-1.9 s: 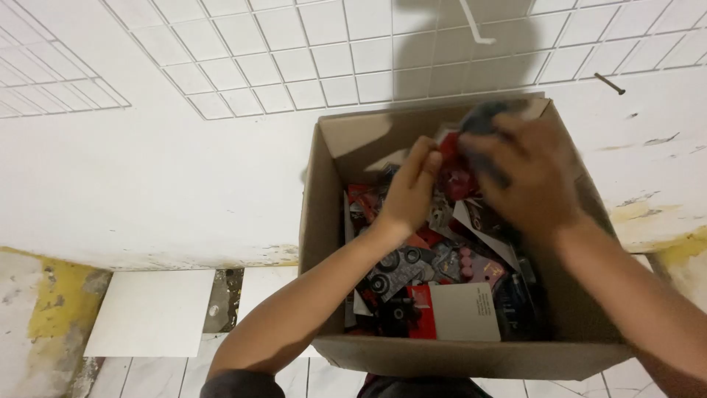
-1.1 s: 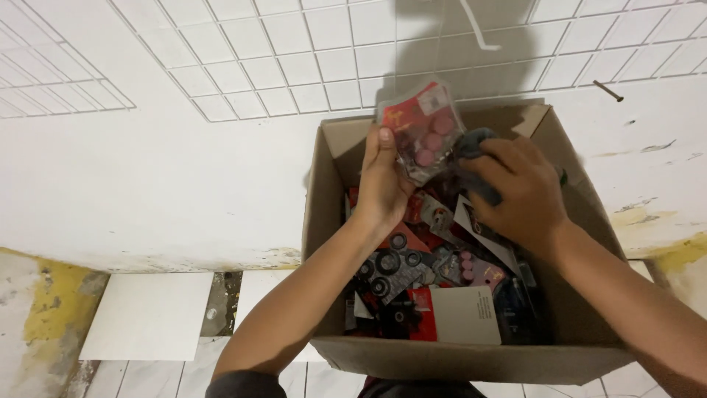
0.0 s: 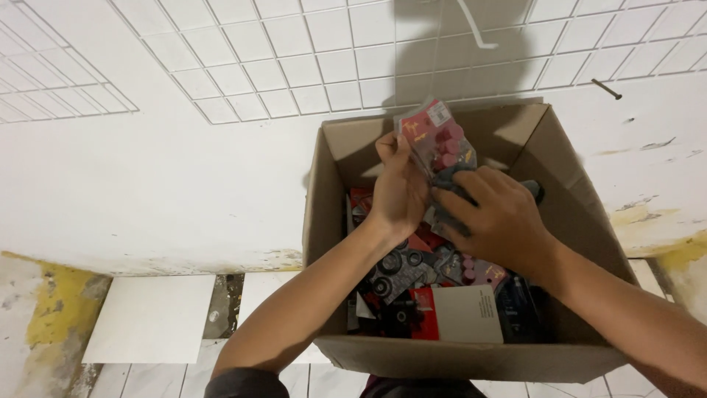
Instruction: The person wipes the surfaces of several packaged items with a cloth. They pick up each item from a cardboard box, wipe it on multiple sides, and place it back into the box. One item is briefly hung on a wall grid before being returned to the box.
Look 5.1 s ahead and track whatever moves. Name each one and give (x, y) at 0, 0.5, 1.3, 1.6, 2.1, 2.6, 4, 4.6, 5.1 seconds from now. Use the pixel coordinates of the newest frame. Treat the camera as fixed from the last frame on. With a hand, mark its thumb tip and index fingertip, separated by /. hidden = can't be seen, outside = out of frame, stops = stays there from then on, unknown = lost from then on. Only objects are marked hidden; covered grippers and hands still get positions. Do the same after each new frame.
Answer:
red blister pack of pink rollers: (437, 144) (453, 151) (459, 154) (460, 187) (449, 182) (452, 194) (436, 159) (447, 184) (447, 191)
gray cloth with yellow patch: (455, 193) (455, 208) (452, 185) (481, 149) (464, 163) (468, 161) (427, 195) (467, 148) (465, 161)
left hand: (396, 136)/(405, 139) (405, 137)/(425, 150) (422, 135)/(460, 146) (439, 145)/(463, 153) (428, 142)/(465, 131) (435, 149)/(472, 157) (394, 115)/(438, 128) (436, 126)/(464, 137) (466, 138)/(464, 131)
right hand: (437, 212)/(441, 195) (447, 253)/(430, 231) (462, 197)/(443, 189) (474, 154)/(469, 139) (476, 161)/(458, 159) (470, 174)/(458, 152) (436, 209)/(416, 197) (473, 154)/(464, 130) (489, 176)/(460, 156)

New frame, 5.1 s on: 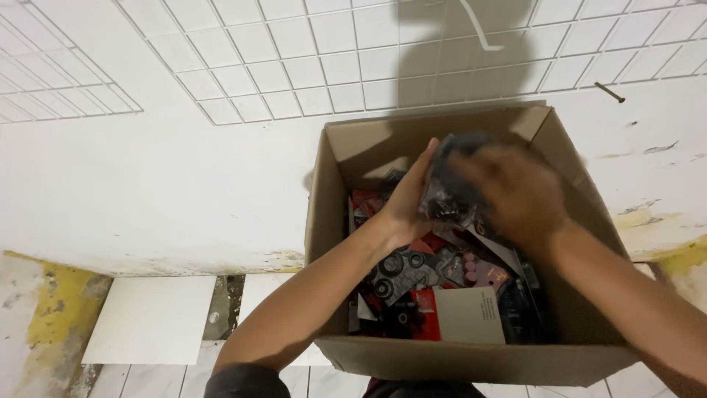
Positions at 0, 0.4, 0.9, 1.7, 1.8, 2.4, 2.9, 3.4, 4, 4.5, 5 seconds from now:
red blister pack of pink rollers: (444, 193) (446, 194) (443, 166) (438, 178) (435, 165) (424, 162) (427, 162) (436, 183) (451, 169) stops
gray cloth with yellow patch: (462, 164) (463, 159) (445, 183) (473, 151) (450, 173) (441, 197) (441, 184) (460, 160) (431, 204) (425, 214) (429, 205)
left hand: (462, 140)/(460, 133) (434, 143)/(474, 156) (409, 131)/(441, 142) (415, 127)/(454, 139) (405, 136)/(437, 144) (394, 123)/(418, 131) (398, 124)/(432, 134) (420, 145)/(449, 156) (425, 123)/(464, 152) (418, 135)/(449, 152) (419, 135)/(456, 155)
right hand: (485, 179)/(457, 159) (481, 168)/(463, 142) (461, 186)/(449, 176) (478, 159)/(470, 128) (459, 191)/(452, 162) (457, 213)/(437, 193) (457, 201)/(443, 179) (477, 170)/(462, 145) (442, 208)/(425, 202) (432, 216)/(409, 213) (442, 208)/(426, 204)

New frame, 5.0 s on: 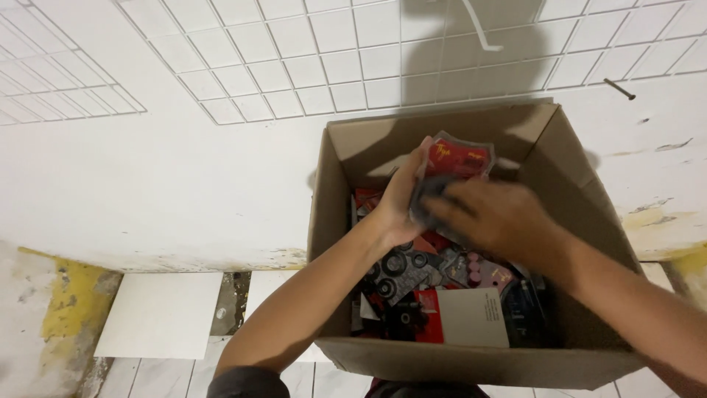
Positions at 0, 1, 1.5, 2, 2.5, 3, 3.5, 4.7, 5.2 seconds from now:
red blister pack of pink rollers: (455, 169) (431, 150) (442, 147) (402, 131) (452, 167) (464, 177) (464, 203) (440, 154) (439, 151)
gray cloth with yellow patch: (435, 203) (458, 191) (487, 163) (522, 132) (483, 139) (492, 136) (479, 154) (488, 155) (452, 199)
left hand: (426, 132)/(463, 153) (404, 130)/(445, 134) (428, 134)/(411, 123) (375, 126)/(394, 110) (428, 146)/(454, 136) (442, 157)/(469, 147) (455, 170)/(475, 156) (401, 128)/(402, 128) (397, 130)/(399, 129)
right hand: (448, 207)/(432, 202) (469, 183)/(460, 149) (446, 198)/(476, 118) (526, 133)/(526, 101) (482, 142)/(480, 132) (482, 147)/(491, 129) (464, 167)/(470, 146) (473, 161)/(479, 146) (440, 212)/(433, 192)

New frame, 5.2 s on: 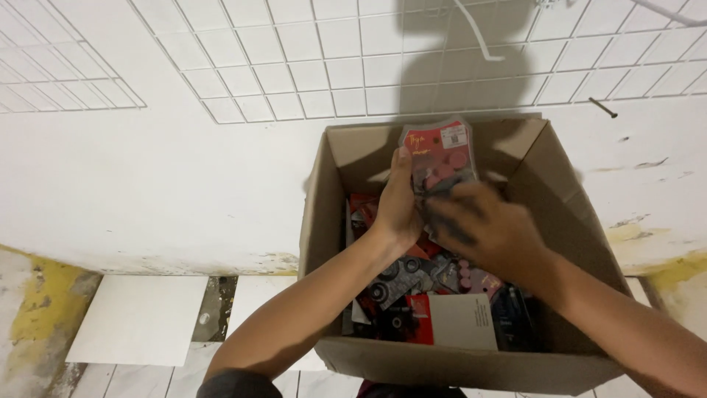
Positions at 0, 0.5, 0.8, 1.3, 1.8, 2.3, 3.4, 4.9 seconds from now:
red blister pack of pink rollers: (440, 164) (449, 175) (452, 195) (451, 221) (448, 213) (454, 212) (442, 184) (430, 170)
gray cloth with yellow patch: (453, 210) (442, 218) (478, 183) (458, 191) (450, 199) (467, 178) (493, 187) (495, 205)
left hand: (401, 142)/(401, 141) (418, 150)/(414, 156) (432, 153)/(426, 156) (432, 172)/(454, 178) (430, 167)/(426, 168) (436, 154)/(444, 163) (403, 160)/(448, 152) (414, 151)/(405, 133)
right hand: (441, 222)/(435, 202) (432, 225)/(429, 208) (464, 187)/(465, 164) (443, 205)/(443, 181) (439, 208)/(440, 190) (457, 187)/(464, 171) (477, 185)/(485, 163) (475, 194)/(485, 169)

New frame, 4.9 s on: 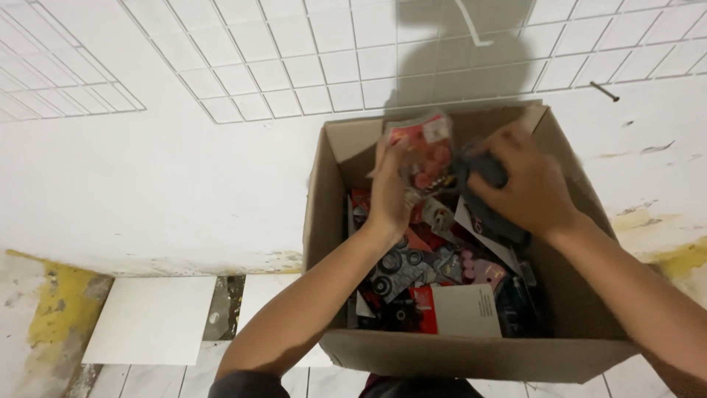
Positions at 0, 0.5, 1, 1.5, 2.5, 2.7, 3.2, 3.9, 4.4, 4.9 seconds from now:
red blister pack of pink rollers: (423, 155) (447, 158) (570, 85) outside outside outside outside outside outside hidden
gray cloth with yellow patch: (486, 186) (513, 213) stops
left hand: (406, 136)/(398, 119) (432, 161)/(436, 125) (552, 93)/(558, 68) outside outside outside outside outside outside (592, 115)/(599, 102)
right hand: (469, 178)/(479, 152) (481, 211)/(470, 206) (602, 125)/(625, 62) outside unknown

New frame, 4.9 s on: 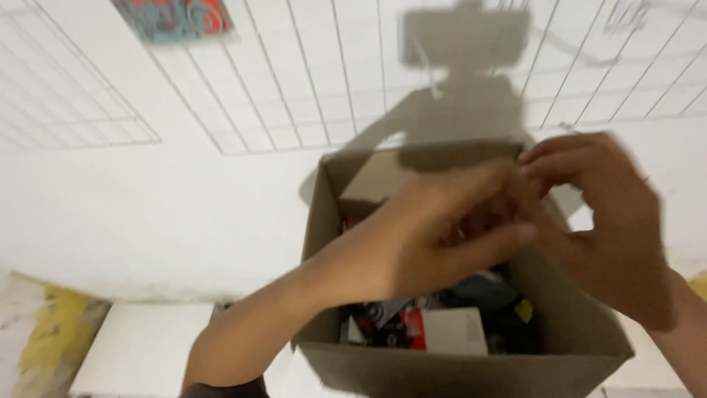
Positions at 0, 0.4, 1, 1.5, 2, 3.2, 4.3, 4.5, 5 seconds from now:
gray cloth with yellow patch: (486, 296) (486, 296) (462, 303) (433, 239) (434, 217) (410, 226) (395, 272) (391, 260) (411, 231)
gray and orange pack of ring seals: (391, 310) (391, 310) (391, 299) (382, 227) (370, 237) (387, 243) (403, 243) (392, 250) (388, 259)
left hand: (523, 238)/(527, 229) (424, 244)/(423, 240) (409, 281)/(424, 269) (407, 198)/(400, 163) (401, 200)/(428, 206) (396, 196)/(427, 206) (406, 194)/(444, 218) (410, 209)/(443, 223) (393, 194)/(433, 205)
right hand: (515, 206)/(531, 183) (453, 297)/(459, 267) (473, 295)/(462, 283) (476, 211)/(465, 208) (469, 199)/(464, 160) (445, 228)/(424, 212) (409, 281)/(406, 278) (415, 249)/(414, 238) (455, 208)/(451, 178)

